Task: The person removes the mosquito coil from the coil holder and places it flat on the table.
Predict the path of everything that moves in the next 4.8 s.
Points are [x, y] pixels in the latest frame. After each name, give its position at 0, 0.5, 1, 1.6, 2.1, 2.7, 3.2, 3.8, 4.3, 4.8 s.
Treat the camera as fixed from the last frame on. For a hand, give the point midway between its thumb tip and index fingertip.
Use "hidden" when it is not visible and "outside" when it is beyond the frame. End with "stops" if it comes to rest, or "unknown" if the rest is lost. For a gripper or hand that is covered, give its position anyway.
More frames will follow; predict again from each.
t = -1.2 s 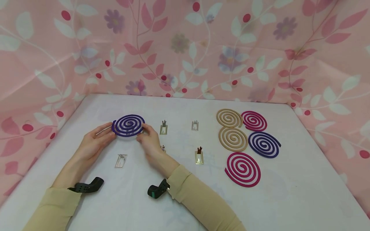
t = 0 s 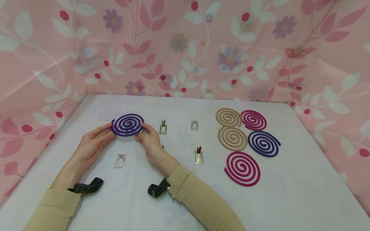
purple spiral mosquito coil: [128, 125] [127, 124] [126, 124] [127, 124] [129, 123] [161, 119] [191, 125] [220, 133] [230, 134] [235, 136]
left hand: [108, 129] [108, 128] [108, 127] [108, 128] [110, 128] [143, 122] [173, 125] [202, 130] [214, 129] [219, 131]
right hand: [136, 130] [135, 129] [135, 129] [138, 126] [140, 123] [175, 118] [205, 125] [234, 127] [243, 129] [249, 131]

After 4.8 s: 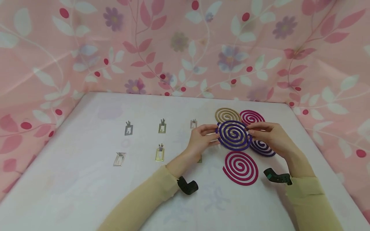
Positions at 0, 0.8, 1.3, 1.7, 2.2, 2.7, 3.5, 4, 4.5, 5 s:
purple spiral mosquito coil: [234, 135] [254, 143] [261, 149] [266, 153] [269, 161] [272, 167] stops
left hand: [218, 131] [237, 136] [245, 143] [250, 146] [254, 151] [258, 157] [259, 157] [259, 157] [259, 157] [256, 152]
right hand: [248, 130] [270, 140] [274, 145] [276, 146] [280, 153] [283, 159] [284, 157] [281, 154] [280, 153] [282, 148]

